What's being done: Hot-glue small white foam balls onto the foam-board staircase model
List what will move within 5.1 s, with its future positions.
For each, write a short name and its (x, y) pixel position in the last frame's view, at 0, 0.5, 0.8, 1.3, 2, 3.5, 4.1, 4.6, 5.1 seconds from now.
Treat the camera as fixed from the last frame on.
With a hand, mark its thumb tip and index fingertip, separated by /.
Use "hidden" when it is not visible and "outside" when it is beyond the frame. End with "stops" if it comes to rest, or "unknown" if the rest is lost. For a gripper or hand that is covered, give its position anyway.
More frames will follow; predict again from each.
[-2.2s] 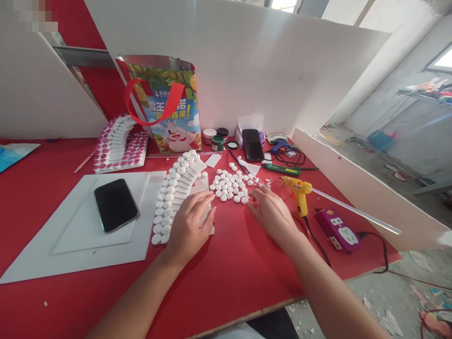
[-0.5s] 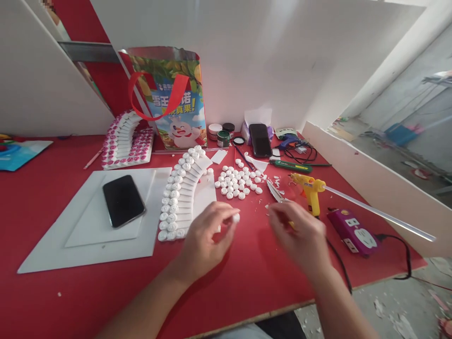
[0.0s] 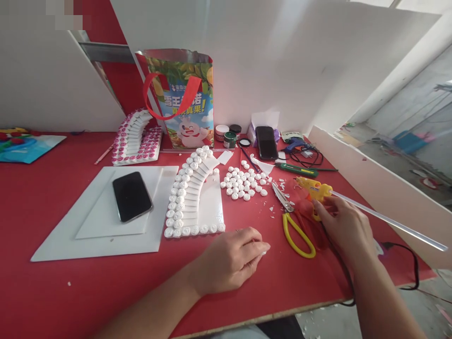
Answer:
yellow hot glue gun: (316, 190) (316, 189) (325, 186) (262, 197) (258, 201) (260, 202) (260, 201) (261, 201) (272, 190)
small white foam ball: (264, 253) (245, 223) (222, 197) (216, 193) (217, 194) (216, 192) (217, 194) (217, 193) (218, 209)
left hand: (260, 253)/(270, 251) (242, 228)/(250, 220) (222, 201)/(220, 194) (216, 193)/(214, 189) (218, 195)/(215, 189) (218, 195)/(213, 188) (221, 196)/(215, 190) (219, 195)/(214, 189) (222, 210)/(224, 208)
right hand: (313, 203)/(320, 207) (303, 192)/(312, 204) (309, 189)/(305, 194) (251, 205)/(251, 220) (245, 207)/(254, 226) (246, 206)/(259, 225) (247, 207)/(259, 227) (247, 206)/(261, 225) (261, 193)/(261, 212)

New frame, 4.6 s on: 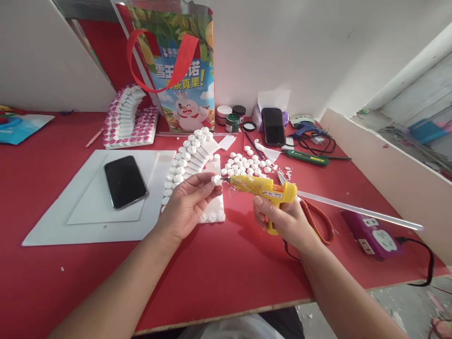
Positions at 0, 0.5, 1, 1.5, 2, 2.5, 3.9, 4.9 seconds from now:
yellow hot glue gun: (268, 190) (281, 178) stops
small white foam ball: (217, 180) (218, 197) (221, 208) (220, 210) (221, 207) (221, 208) hidden hidden
left hand: (219, 182)/(214, 176) (223, 199)/(225, 197) (222, 205)/(224, 213) (221, 205)/(226, 216) (224, 205)/(220, 212) (221, 204)/(226, 209) (223, 206)/(224, 215) (219, 205)/(219, 216)
right hand: (251, 196)/(266, 217) (269, 181)/(266, 203) (269, 180)/(266, 202) (270, 180)/(268, 204) stops

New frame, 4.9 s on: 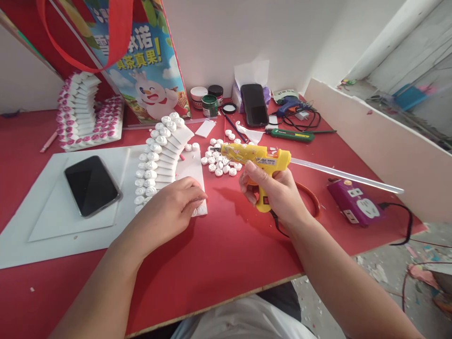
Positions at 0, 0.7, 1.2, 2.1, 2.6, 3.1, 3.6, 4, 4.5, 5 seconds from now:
yellow hot glue gun: (261, 157) (261, 157) (261, 157) (262, 157) (260, 158) (273, 150) (275, 150) (274, 151) (254, 156) (238, 146)
small white foam ball: hidden hidden hidden hidden hidden hidden (220, 172) (214, 175) (181, 171) (180, 170)
left hand: (199, 197)/(202, 207) (198, 194)/(206, 196) (196, 195)/(199, 203) (195, 194)/(200, 202) (197, 195)/(199, 204) (200, 184)/(204, 191) (218, 175)/(216, 178) (215, 176)/(213, 177) (176, 176)/(179, 164) (182, 172)/(180, 164)
right hand: (245, 161)/(251, 188) (246, 161)/(250, 187) (246, 159)/(249, 185) (245, 160)/(248, 183) (244, 160)/(248, 184) (261, 147)/(257, 174) (262, 148)/(258, 175) (259, 149)/(257, 175) (237, 153)/(239, 183) (221, 145)/(219, 174)

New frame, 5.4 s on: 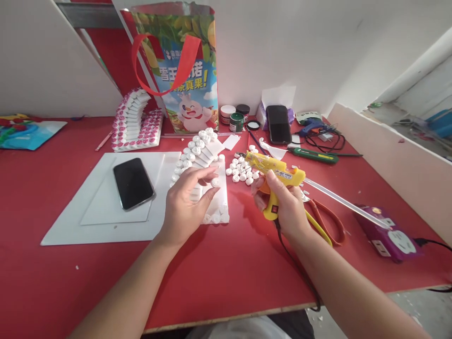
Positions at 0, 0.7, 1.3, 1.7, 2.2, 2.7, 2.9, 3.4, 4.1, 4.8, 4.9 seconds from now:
yellow hot glue gun: (276, 171) (264, 182) (260, 183) (260, 183) (260, 184) (260, 184) (261, 184) (261, 184) (260, 185) (279, 172) (279, 172)
small white foam ball: (215, 182) (210, 176) (212, 178) (211, 176) (212, 177) (210, 175) (211, 176) (213, 177) (210, 174) (224, 201) (224, 201)
left hand: (217, 188)/(219, 169) (213, 178)/(208, 172) (215, 180)/(208, 172) (214, 179)/(206, 172) (217, 180)/(209, 172) (214, 178)/(207, 170) (215, 179)/(207, 171) (217, 181)/(209, 172) (214, 177)/(206, 170) (223, 198)/(226, 200) (225, 199)/(228, 203)
right hand: (266, 170)/(260, 190) (251, 187)/(253, 205) (245, 189)/(255, 213) (246, 188)/(256, 213) (244, 189)/(257, 212) (244, 190)/(257, 212) (245, 189)/(257, 210) (245, 190)/(258, 209) (243, 192)/(256, 211) (266, 172)/(268, 196) (266, 172)/(267, 197)

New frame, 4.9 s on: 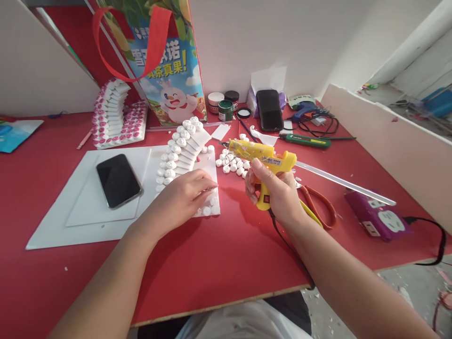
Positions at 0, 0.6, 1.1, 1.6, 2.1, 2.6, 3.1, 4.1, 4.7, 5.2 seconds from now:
yellow hot glue gun: (265, 157) (265, 157) (263, 158) (263, 158) (262, 159) (263, 158) (276, 151) (279, 150) (271, 151) (268, 153)
small white foam ball: hidden hidden hidden hidden hidden hidden hidden (225, 169) (203, 172) (206, 175)
left hand: (214, 190)/(218, 194) (211, 194)/(223, 188) (211, 193)/(229, 185) (213, 190)/(219, 192) (215, 192)/(217, 199) (212, 190)/(217, 193) (197, 176)/(210, 175) (224, 169)/(222, 166) (203, 174)/(205, 167) (210, 181)/(211, 170)
right hand: (251, 158)/(255, 184) (250, 158)/(255, 185) (248, 160)/(254, 186) (248, 159)/(255, 187) (246, 160)/(253, 186) (249, 160)/(255, 186) (261, 149)/(262, 176) (265, 148)/(265, 175) (256, 150)/(259, 176) (253, 152)/(257, 174)

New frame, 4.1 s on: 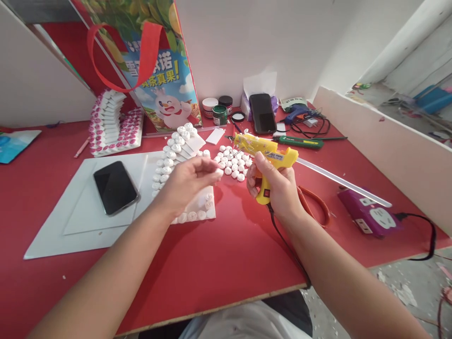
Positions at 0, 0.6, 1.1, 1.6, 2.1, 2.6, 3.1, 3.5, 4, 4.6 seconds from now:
yellow hot glue gun: (268, 153) (260, 154) (258, 156) (255, 157) (255, 157) (254, 159) (248, 166) (241, 171) stops
small white foam ball: (219, 172) (197, 176) (200, 179) (198, 182) (203, 178) (199, 177) (196, 173) stops
left hand: (218, 173)/(216, 170) (197, 178)/(199, 171) (204, 185)/(204, 174) (206, 185)/(202, 180) (203, 181)/(204, 171) (203, 181)/(200, 172) (196, 175)/(194, 167) (196, 174)/(193, 166) stops
right hand: (254, 152)/(256, 177) (245, 154)/(251, 179) (243, 155)/(249, 176) (240, 157)/(246, 179) (238, 159)/(245, 179) (238, 162)/(244, 182) (236, 171)/(246, 196) (227, 177)/(244, 201) (226, 177)/(245, 199) (224, 180)/(240, 201)

